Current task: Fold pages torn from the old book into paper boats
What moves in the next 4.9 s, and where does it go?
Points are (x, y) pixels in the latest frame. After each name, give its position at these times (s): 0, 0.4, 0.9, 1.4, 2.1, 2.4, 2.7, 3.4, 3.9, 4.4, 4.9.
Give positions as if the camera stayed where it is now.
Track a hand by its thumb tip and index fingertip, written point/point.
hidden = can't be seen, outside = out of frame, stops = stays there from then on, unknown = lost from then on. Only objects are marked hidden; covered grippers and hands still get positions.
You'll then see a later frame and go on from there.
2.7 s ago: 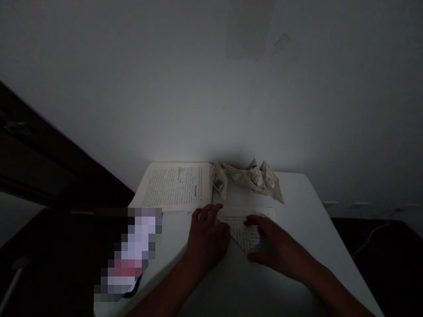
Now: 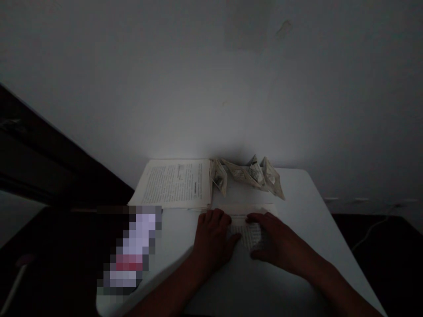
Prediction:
left hand: (237, 236)/(231, 225) (219, 218)/(222, 220) (248, 252)/(243, 236) (252, 262)/(242, 237) (253, 257)/(243, 223) (241, 243)/(239, 223) (220, 222)/(219, 221) (229, 228)/(230, 220) (226, 224)/(228, 217) (226, 225)/(227, 220) (229, 229)/(230, 222)
right hand: (258, 255)/(248, 221) (259, 255)/(249, 220) (257, 254)/(249, 221) (254, 235)/(249, 221) (260, 260)/(249, 218) (260, 262)/(249, 218) (261, 260)/(249, 219) (260, 227)/(257, 210) (260, 224)/(257, 205) (260, 222)/(257, 206) (262, 223)/(261, 207)

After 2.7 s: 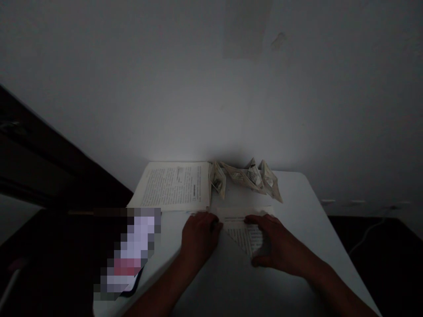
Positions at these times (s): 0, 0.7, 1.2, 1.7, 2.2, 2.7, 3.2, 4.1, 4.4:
left hand: (219, 225)/(218, 224) (228, 230)/(229, 222) (225, 227)/(226, 220) (225, 227)/(226, 223) (228, 232)/(228, 225) (229, 234)/(233, 223) (228, 234)/(234, 222) (230, 244)/(235, 223) (230, 245)/(232, 224)
right hand: (259, 263)/(248, 221) (258, 229)/(255, 213) (258, 226)/(255, 208) (258, 225)/(255, 208) (260, 226)/(259, 210) (258, 230)/(252, 220) (262, 222)/(259, 213) (252, 242)/(246, 220) (252, 246)/(246, 226)

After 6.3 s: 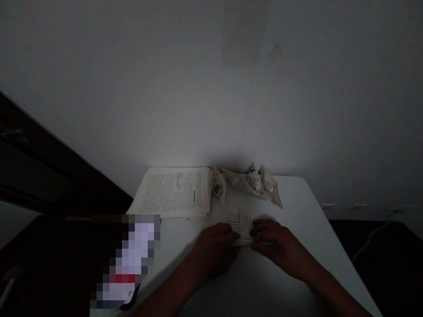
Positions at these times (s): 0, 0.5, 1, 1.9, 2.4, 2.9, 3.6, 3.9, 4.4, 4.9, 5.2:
folded printed book page: (243, 227) (246, 225) (251, 227) (252, 230) (254, 235) (255, 235) (243, 232) (240, 232) (238, 232) (237, 232) (241, 229)
left hand: (236, 251)/(239, 243) (244, 243)/(240, 245) (244, 236)/(241, 233) (249, 236)/(243, 224) (246, 234)/(243, 223) (246, 233)/(243, 223) (235, 233)/(231, 222) (228, 232)/(224, 222) (216, 232)/(209, 225) (206, 234)/(199, 235) (232, 249)/(232, 247)
right hand: (253, 247)/(253, 247) (258, 243)/(254, 244) (253, 237)/(255, 238) (253, 234)/(259, 235) (267, 235)/(273, 241) (270, 236)/(269, 242) (254, 235)/(257, 241) stops

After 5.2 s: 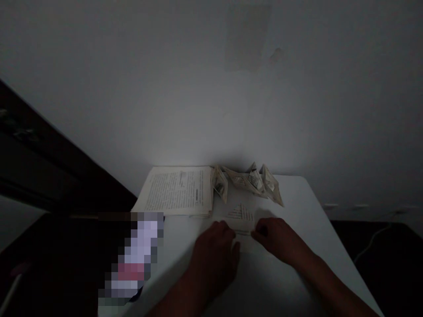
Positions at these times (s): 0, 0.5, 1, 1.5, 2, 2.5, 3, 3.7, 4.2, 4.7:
folded printed book page: (242, 226) (239, 225) (239, 226) (238, 227) (240, 226) (239, 227) (237, 225) (236, 223) (234, 229) (237, 236)
left hand: (233, 246)/(234, 244) (249, 265)/(251, 243) (242, 264)/(242, 240) (244, 266)/(241, 235) (241, 253)/(238, 226) (238, 243)/(236, 220) (235, 230)/(237, 210) (230, 229)/(233, 211) (214, 238)/(223, 220) (220, 234)/(222, 224)
right hand: (255, 233)/(258, 238) (259, 257)/(249, 243) (256, 257)/(247, 243) (253, 253)/(246, 238) (249, 248)/(243, 234) (246, 240)/(239, 221) (242, 227)/(236, 211) (241, 228)/(238, 211) (246, 236)/(246, 218) (252, 229)/(250, 226)

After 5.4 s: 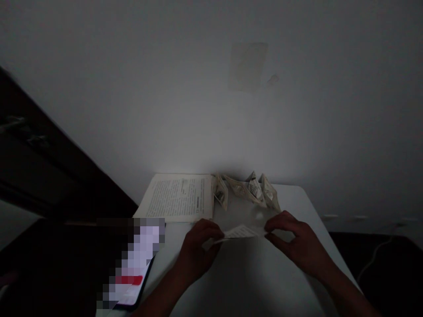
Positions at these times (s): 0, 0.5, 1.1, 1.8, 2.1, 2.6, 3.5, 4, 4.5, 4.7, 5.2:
folded printed book page: (242, 233) (239, 246) (236, 244) (232, 243) (231, 242) (232, 237) (251, 250) (263, 247) (255, 245) (255, 245) (247, 257)
left hand: (219, 242)/(224, 241) (222, 266)/(230, 267) (228, 266)/(227, 265) (227, 258)/(220, 259) (218, 253)/(214, 253) (216, 250)/(214, 252) (224, 247)/(222, 250) (254, 260)/(250, 248) (255, 260)/(250, 229) (254, 265)/(250, 226) (251, 232)/(248, 238)
right hand: (268, 235)/(266, 235) (253, 262)/(242, 258) (242, 267)/(236, 271) (244, 270)/(226, 261) (238, 267)/(227, 258) (226, 255)/(229, 258) (274, 240)/(270, 239) (283, 238)/(278, 234) (264, 229)/(258, 219) (262, 226)/(256, 219) (263, 223)/(258, 221)

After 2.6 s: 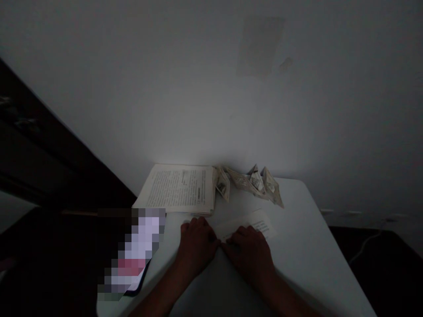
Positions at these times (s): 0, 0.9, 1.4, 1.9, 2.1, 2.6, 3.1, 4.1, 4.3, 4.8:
folded printed book page: (233, 228) (253, 240) (264, 237) (256, 236) (255, 236) (249, 247) (247, 254) (244, 262) (243, 260) (246, 257)
left hand: (217, 240)/(214, 242) (226, 237)/(224, 240) (255, 250)/(251, 238) (255, 250)/(251, 220) (255, 254)/(251, 217) (253, 223)/(249, 228) (250, 223)/(247, 227) (254, 228)/(250, 227) (252, 225)/(250, 227) (249, 225)/(246, 229)
right hand: (227, 244)/(229, 247) (276, 231)/(271, 230) (284, 230)/(279, 226) (265, 220)/(259, 211) (263, 218)/(258, 210) (266, 215)/(260, 213) (258, 228)/(252, 227) (252, 238)/(251, 236) (251, 234)/(250, 236) (253, 232)/(253, 237)

